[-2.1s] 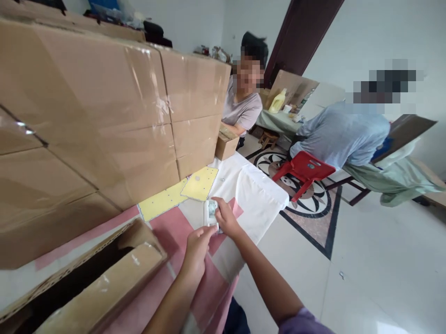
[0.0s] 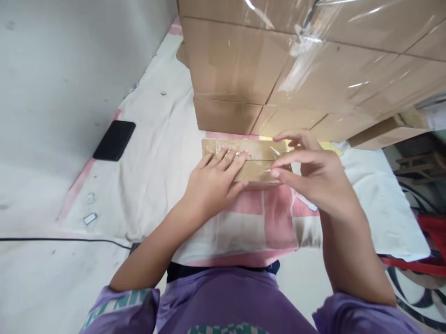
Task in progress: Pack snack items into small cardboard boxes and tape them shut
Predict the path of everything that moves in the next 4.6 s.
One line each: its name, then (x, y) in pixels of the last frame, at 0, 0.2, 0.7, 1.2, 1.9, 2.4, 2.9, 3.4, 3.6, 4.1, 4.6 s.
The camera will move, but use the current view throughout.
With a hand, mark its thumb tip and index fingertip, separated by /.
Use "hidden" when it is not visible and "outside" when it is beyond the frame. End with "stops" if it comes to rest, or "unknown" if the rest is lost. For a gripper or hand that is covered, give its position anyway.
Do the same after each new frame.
small taped cardboard box: (245, 161) (244, 161) (243, 160) (243, 162) (248, 168) (255, 163) (257, 160) (267, 160) (267, 159) (257, 166) (231, 166)
small white sticker: (341, 168) (341, 168) (341, 168) (341, 168) hidden hidden (341, 170) (346, 169) (343, 170) (362, 171) (292, 186)
strip of clear tape: (265, 171) (252, 157) (251, 158) (247, 157) hidden hidden hidden hidden hidden hidden hidden
left hand: (242, 179)/(245, 154) (241, 183)/(246, 154) (240, 181)/(246, 157) (241, 180)/(252, 162) (251, 182)/(257, 175) (244, 183)/(263, 173) (242, 180)/(261, 171) (247, 182)/(272, 169) (247, 183)/(273, 169) (230, 187)/(259, 178) (207, 175)/(186, 167)
right hand: (268, 170)/(269, 170) (254, 156)/(259, 155) (254, 157)/(260, 160) (252, 156)/(255, 159) (273, 145)/(283, 137) (342, 168)/(341, 167) (339, 170)/(335, 166) (348, 169)/(344, 166) (347, 168)/(347, 165) (363, 170)/(369, 168) (291, 187)/(295, 187)

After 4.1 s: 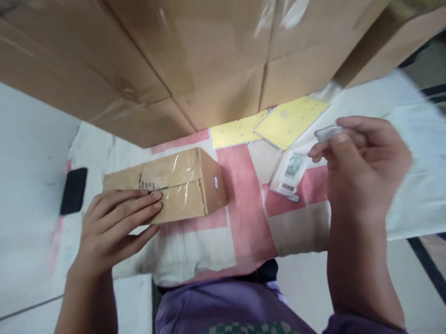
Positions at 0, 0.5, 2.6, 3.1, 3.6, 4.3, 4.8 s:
small taped cardboard box: (166, 186) (168, 182) (170, 204) (148, 205) (146, 208) (147, 211) (293, 238)
small white sticker: (328, 134) (226, 191) hidden hidden hidden hidden hidden
left hand: (157, 216)/(165, 204) (121, 214)/(105, 209) (151, 246)/(153, 225) (202, 245)/(148, 260) (185, 241)/(148, 255) (183, 240)/(146, 244) (268, 305)/outside
right hand: (329, 132)/(335, 125) (227, 194)/(230, 193) (226, 197)/(231, 171) (194, 231)/(192, 207) (191, 227)/(197, 209) (188, 232)/(195, 206) (294, 288)/(332, 271)

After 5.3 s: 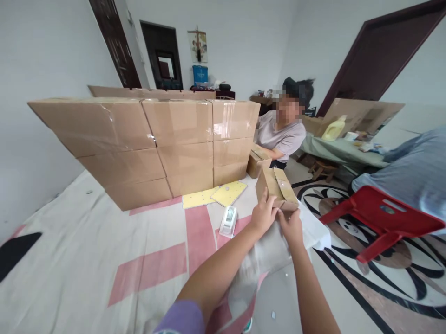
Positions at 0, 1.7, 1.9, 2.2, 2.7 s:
left hand: (275, 211)/(275, 199) (75, 184)/(75, 179) (67, 189)/(67, 184) (65, 191)/(65, 186) (69, 188)/(70, 182)
right hand: (277, 211)/(286, 212) (107, 180)/(122, 174) (116, 176)/(131, 169) (122, 173)/(140, 164) (124, 162)/(134, 162)

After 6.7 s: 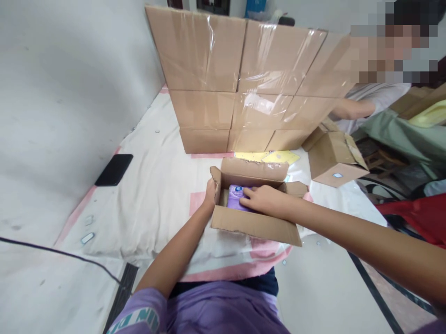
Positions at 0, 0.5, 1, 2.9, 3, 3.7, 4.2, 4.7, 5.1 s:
small taped cardboard box: hidden (258, 200) (262, 204) (254, 201) (245, 194) (238, 184) stops
right hand: (251, 202)/(245, 203) (336, 184)/(330, 169) (317, 219)/(304, 189) unknown

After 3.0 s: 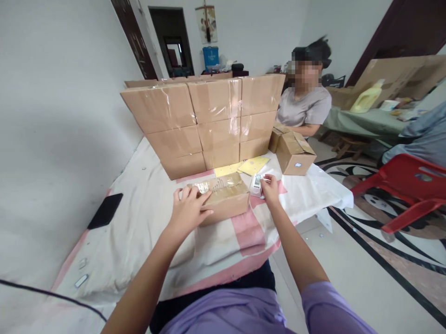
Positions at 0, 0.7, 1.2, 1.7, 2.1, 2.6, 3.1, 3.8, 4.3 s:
small taped cardboard box: (220, 198) (210, 191) stops
left hand: (212, 207)/(211, 193) (265, 199)/(255, 186) (260, 184)/(255, 186) (259, 185)/(253, 184) (260, 182)/(254, 182) (258, 187)/(254, 187) (258, 192)/(253, 192) (257, 194)/(251, 194) (259, 190)/(257, 195)

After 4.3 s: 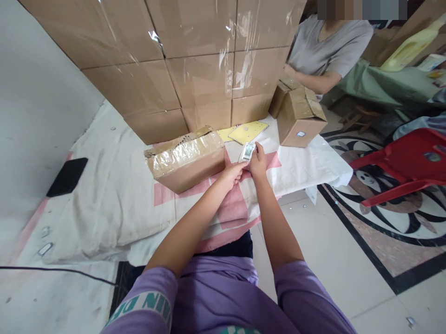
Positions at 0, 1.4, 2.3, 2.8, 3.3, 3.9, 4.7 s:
strip of clear tape: hidden hidden (245, 167) (231, 166) (209, 155) (161, 154) (155, 152)
left hand: (249, 162)/(245, 167) (246, 166)/(250, 168) (243, 167)/(245, 174) (230, 170)/(236, 170) (210, 169)/(214, 171) (170, 174)/(162, 158) (166, 177)/(161, 160)
right hand: (254, 150)/(254, 143) (255, 150)/(254, 143) (257, 149)/(257, 143) (231, 169)/(231, 169) (202, 145)/(204, 150) (165, 152)/(168, 154) (163, 151)/(165, 155)

